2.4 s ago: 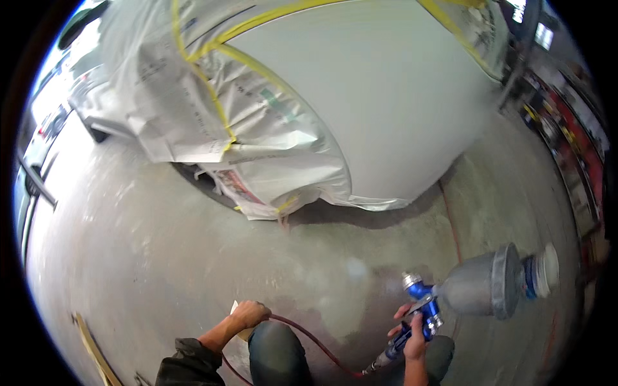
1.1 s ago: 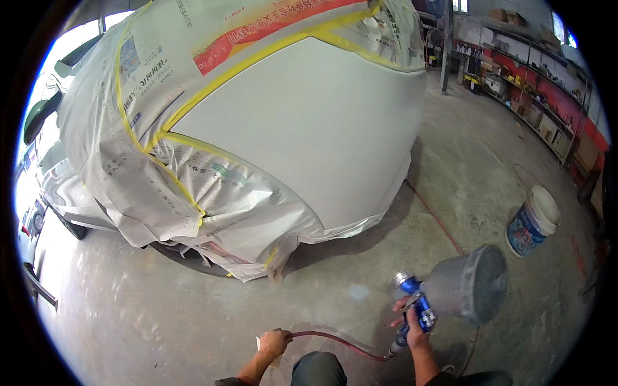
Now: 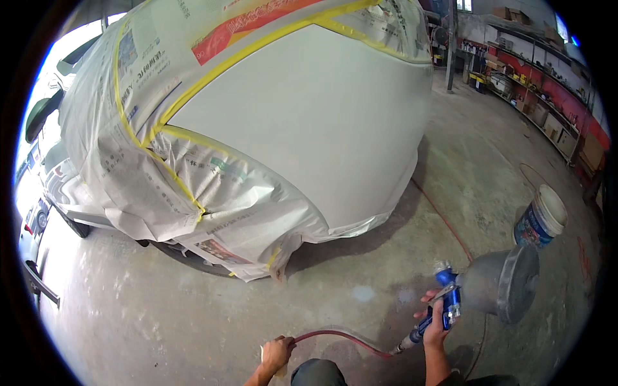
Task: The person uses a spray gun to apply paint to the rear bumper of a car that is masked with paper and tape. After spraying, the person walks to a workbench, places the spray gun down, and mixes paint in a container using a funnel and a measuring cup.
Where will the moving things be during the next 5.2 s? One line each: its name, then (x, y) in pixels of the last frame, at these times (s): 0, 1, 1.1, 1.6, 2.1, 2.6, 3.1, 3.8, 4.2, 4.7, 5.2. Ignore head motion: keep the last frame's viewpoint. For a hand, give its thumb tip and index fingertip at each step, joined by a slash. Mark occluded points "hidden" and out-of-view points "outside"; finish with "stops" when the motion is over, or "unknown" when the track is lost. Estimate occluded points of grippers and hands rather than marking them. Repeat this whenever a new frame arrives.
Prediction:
blue spray gun with grey cup: (456, 288) (388, 294) (407, 281) (398, 284) (452, 234) (382, 269) (491, 163) (418, 166) (509, 69) (418, 96) (381, 133)
red air hose: (338, 334) (320, 344) (325, 340) (331, 338) (350, 323) (341, 335) (395, 310) (387, 322) (430, 297) (398, 317) (361, 342)
pale yellow cloth: (277, 367) (264, 372) (267, 370) (273, 368) hidden hidden hidden hidden (355, 383) outside outside
left hand: (295, 345)/(293, 343) (282, 352)/(280, 349) (287, 349)/(285, 345) (292, 344)/(290, 341) (306, 336)/(304, 331) (297, 344)/(295, 338) (345, 340)/(341, 332) (333, 348)/(330, 339) (375, 348)/(370, 335) (340, 352)/(337, 340) (301, 360)/(299, 351)
right hand: (439, 302)/(436, 292) (370, 308)/(369, 308) (391, 295)/(386, 300) (379, 304)/(381, 302) (436, 256)/(432, 262) (371, 297)/(372, 298) (480, 195)/(480, 206) (418, 218)/(425, 230) (517, 105)/(516, 100) (434, 162)/(438, 158) (392, 199)/(365, 189)

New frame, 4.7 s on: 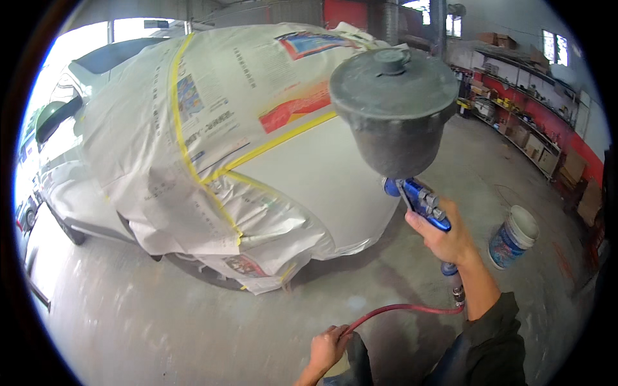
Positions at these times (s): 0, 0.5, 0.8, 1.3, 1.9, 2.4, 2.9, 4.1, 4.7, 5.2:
blue spray gun with grey cup: (406, 181) (386, 198) (526, 158) (488, 116) (449, 100) (455, 104) (475, 175) (496, 182) stops
red air hose: (391, 308) (365, 329) (415, 332) (472, 280) (469, 262) (463, 235) (420, 353) (471, 275) stops
pale yellow cloth: (338, 365) (306, 374) hidden hidden hidden hidden hidden (495, 254) stops
left hand: (352, 335)/(348, 327) (321, 346)/(318, 341) (348, 357)/(344, 352) (433, 320)/(427, 317) (446, 303)/(441, 301) (450, 276)/(444, 274) (425, 313)/(419, 318) (498, 232)/(493, 231) stops
right hand: (410, 215)/(413, 211) (390, 231)/(376, 225) (525, 170)/(515, 167) (494, 128)/(485, 133) (455, 108)/(450, 114) (455, 110)/(452, 114) (480, 188)/(467, 189) (500, 198)/(492, 201) stops

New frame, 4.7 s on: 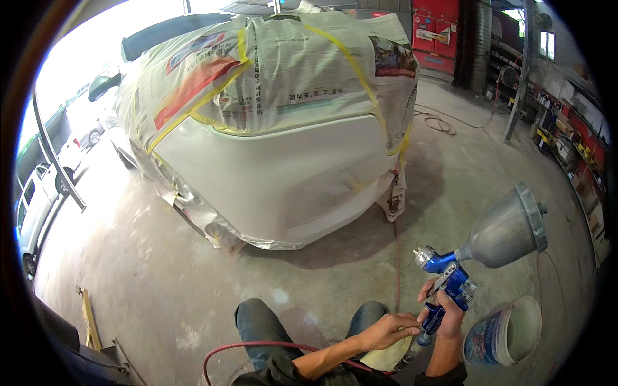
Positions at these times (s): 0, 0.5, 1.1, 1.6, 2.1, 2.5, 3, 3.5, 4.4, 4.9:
blue spray gun with grey cup: (458, 261) (455, 258) (478, 235) (443, 202) (367, 184) (433, 171) (339, 259) (403, 212) (346, 248) (385, 222)
red air hose: (275, 344) (275, 345) (278, 344) (315, 347) (314, 335) (320, 304) (294, 337) (309, 303) (292, 349) (332, 322)
pale yellow cloth: (386, 356) (387, 355) (315, 363) hidden hidden hidden hidden hidden (240, 383) (283, 368)
left hand: (417, 332)/(421, 328) (417, 333)/(421, 325) (339, 357)/(347, 341) (245, 355)/(243, 351) (243, 353)/(241, 349) (259, 344)/(257, 340) (239, 359)/(237, 355) (256, 347)/(254, 344) (241, 363)/(237, 358) (287, 347)/(283, 344)
right hand: (442, 291)/(433, 283) (440, 287)/(431, 280) (465, 266)/(454, 263) (433, 230)/(426, 227) (367, 216)/(361, 221) (420, 185)/(416, 190) (333, 279)/(328, 270) (389, 228)/(389, 225) (341, 268)/(337, 266) (380, 240)/(382, 245)

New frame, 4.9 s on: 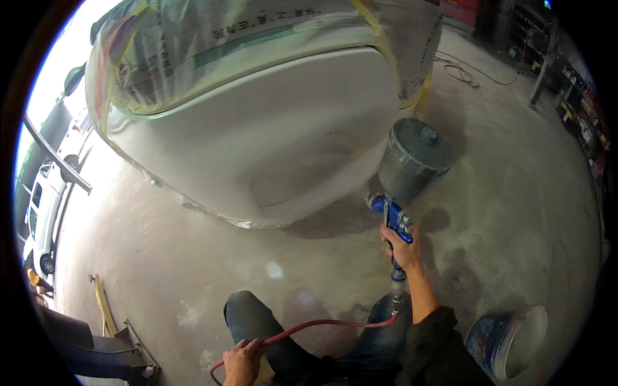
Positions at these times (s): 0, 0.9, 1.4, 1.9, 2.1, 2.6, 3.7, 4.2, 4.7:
blue spray gun with grey cup: (393, 205) (323, 269) (409, 222) (426, 216) (411, 215) (424, 202) (484, 101) (508, 47) (530, 178)
red air hose: (319, 322) (293, 341) (334, 308) (339, 312) (344, 310) (333, 302) (380, 332) (384, 321) (258, 333)
pale yellow cloth: (261, 372) hidden hidden hidden hidden hidden hidden (270, 346) (240, 354)
left hand: (265, 351)/(262, 346) (257, 358)/(259, 354) (292, 340)/(293, 333) (265, 328)/(270, 320) (285, 328)/(291, 323) (263, 322)/(265, 319) (277, 315)/(277, 306) (277, 326)/(279, 315) (244, 335)/(248, 327)
right hand: (385, 228)/(387, 236) (319, 288)/(315, 285) (395, 239)/(394, 239) (417, 237)/(414, 228) (404, 235)/(403, 233) (409, 227)/(410, 223) (486, 113)/(478, 120) (519, 77)/(502, 80) (507, 254)/(490, 221)

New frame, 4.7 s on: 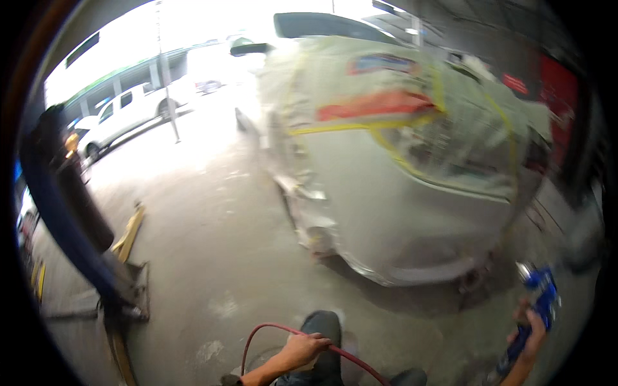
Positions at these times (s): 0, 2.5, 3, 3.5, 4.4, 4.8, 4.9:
blue spray gun with grey cup: (548, 280) (274, 375) outside outside outside outside outside
red air hose: (338, 351) (245, 323) (244, 325) stops
pale yellow cloth: (307, 363) (205, 306) stops
left hand: (325, 349)/(331, 344) (222, 302)/(226, 299) stops
right hand: (532, 312)/(526, 302) (257, 369)/(277, 365) outside/(277, 385) outside (260, 384)/(268, 378) outside outside

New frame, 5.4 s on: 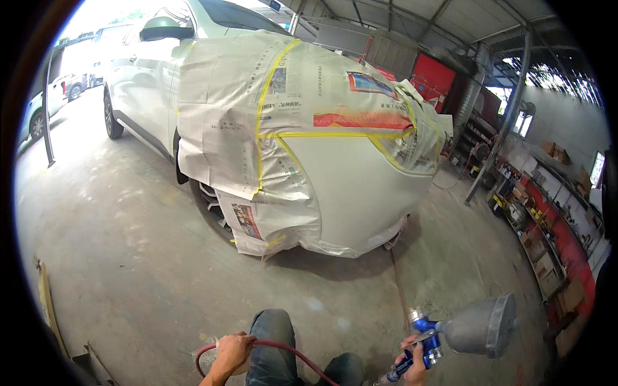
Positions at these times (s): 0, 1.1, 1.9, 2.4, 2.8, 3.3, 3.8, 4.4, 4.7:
blue spray gun with grey cup: (436, 332) (437, 308) (435, 314) (436, 315) (441, 315) (445, 314) (437, 316) (428, 313) (421, 311)
right hand: (417, 341)/(409, 336) (426, 321)/(421, 319) (425, 324)/(419, 323) (427, 325)/(421, 325) (430, 325)/(425, 324) (433, 324)/(427, 323) (426, 327)/(422, 326) (417, 325)/(412, 326) (411, 323)/(405, 324)

